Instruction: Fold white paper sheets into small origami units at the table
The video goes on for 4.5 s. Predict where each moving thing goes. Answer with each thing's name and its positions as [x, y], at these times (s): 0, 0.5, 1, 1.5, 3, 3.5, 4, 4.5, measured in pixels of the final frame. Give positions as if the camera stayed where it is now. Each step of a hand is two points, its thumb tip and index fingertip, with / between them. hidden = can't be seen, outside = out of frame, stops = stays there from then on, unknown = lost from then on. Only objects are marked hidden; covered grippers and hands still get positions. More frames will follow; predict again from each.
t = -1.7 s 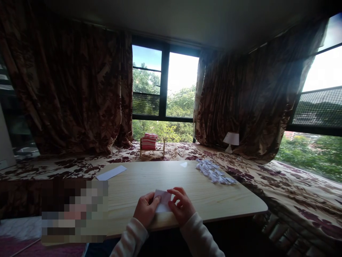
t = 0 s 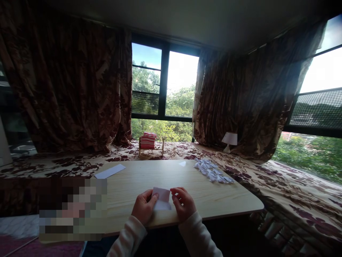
white paper sheet: [162, 198] [165, 198] [163, 200] [168, 203] [165, 211] [168, 214] [166, 217] [164, 219]
left hand: [160, 194]/[163, 193] [163, 198]/[165, 195] [161, 195]/[163, 199] [165, 201]/[165, 209] [162, 233]/[172, 217] [164, 238]/[173, 218] [161, 238]/[171, 215] [157, 233]/[166, 217]
right hand: [174, 197]/[170, 192] [168, 193]/[165, 186] [164, 196]/[164, 187] [171, 189]/[170, 184] [168, 202]/[169, 192] [174, 208]/[168, 202] [171, 211]/[168, 214] [170, 216]/[168, 219]

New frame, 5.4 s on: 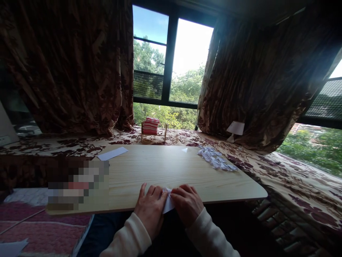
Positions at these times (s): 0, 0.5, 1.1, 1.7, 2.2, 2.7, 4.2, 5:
white paper sheet: [168, 201] [167, 202] [170, 205] [171, 204] [170, 206] [170, 198] [179, 220] [169, 220]
left hand: [162, 214]/[169, 193] [162, 214]/[170, 194] [167, 226]/[171, 202] [167, 189]/[172, 187] [169, 191]/[173, 191] [158, 188]/[162, 190] [178, 201]/[175, 200] [165, 198]/[160, 209]
right hand: [171, 198]/[169, 200] [171, 201]/[170, 205] [175, 197]/[172, 201] [180, 198]/[171, 196] [182, 198]/[171, 195] [181, 198]/[172, 198] [190, 205]/[182, 199] [188, 171]/[186, 178]

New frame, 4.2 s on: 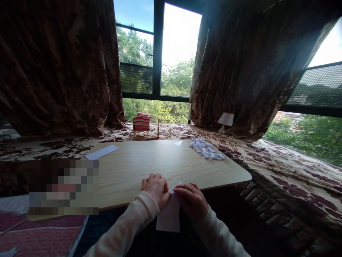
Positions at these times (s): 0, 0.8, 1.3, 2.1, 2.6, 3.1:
white paper sheet: [169, 211] [156, 212] [157, 200] [156, 202] [157, 197] [157, 202]
left hand: [168, 193]/[166, 193] [153, 192]/[148, 203] [149, 184]/[148, 191] [153, 185]/[158, 183] [156, 195]/[162, 186] [153, 195]/[161, 187]
right hand: [180, 195]/[172, 191] [175, 164]/[174, 170] [161, 182]/[163, 191] [164, 181]/[161, 187] stops

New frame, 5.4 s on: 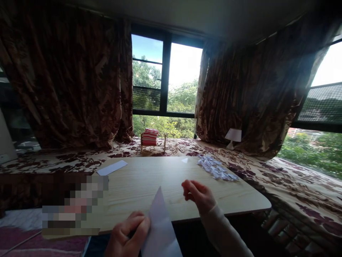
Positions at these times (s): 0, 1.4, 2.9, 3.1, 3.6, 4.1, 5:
white paper sheet: hidden [164, 234] [156, 230] [157, 228] [161, 220] [165, 220] [166, 220]
right hand: [181, 181]/[179, 189] [164, 203]/[163, 206] [166, 204]/[154, 205] [167, 204]/[155, 202] [173, 196]/[164, 193] [170, 193]/[169, 201] [170, 195]/[167, 199]

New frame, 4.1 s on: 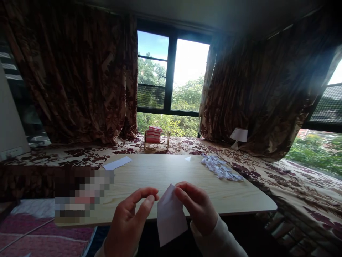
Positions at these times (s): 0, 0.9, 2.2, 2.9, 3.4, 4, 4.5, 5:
white paper sheet: [170, 215] [172, 215] [172, 213] [169, 225] [185, 244] outside outside outside
left hand: [155, 197]/[158, 195] [162, 202]/[163, 208] [169, 198]/[172, 199] [163, 203]/[166, 206] [176, 211]/[177, 220] [151, 247]/outside outside [144, 255]/outside
right hand: [176, 189]/[174, 197] [176, 192]/[173, 196] [179, 189]/[177, 198] [178, 194]/[176, 205] [181, 212]/[183, 223] outside outside [215, 243]/outside

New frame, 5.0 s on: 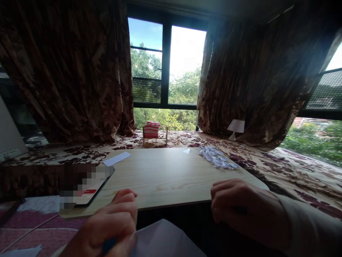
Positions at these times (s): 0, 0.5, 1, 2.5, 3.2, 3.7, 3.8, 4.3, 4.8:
white paper sheet: [165, 241] [184, 237] [171, 194] [165, 221] [162, 220] [160, 219] [160, 220] stops
left hand: [141, 234]/outside [167, 222]/[164, 241] [159, 200]/[162, 200] [160, 201]/[163, 216] [155, 208]/[160, 215] [153, 207]/[158, 213] [153, 206]/[159, 212] [152, 203]/[159, 213] [153, 204]/[162, 206]
right hand: [205, 219]/[225, 246] [174, 213]/[180, 228] [172, 197]/[170, 196] [172, 206]/[163, 203] [170, 207]/[160, 204] [167, 208]/[160, 199] [166, 207]/[159, 201] [171, 214]/[154, 206] [173, 217]/[151, 204]

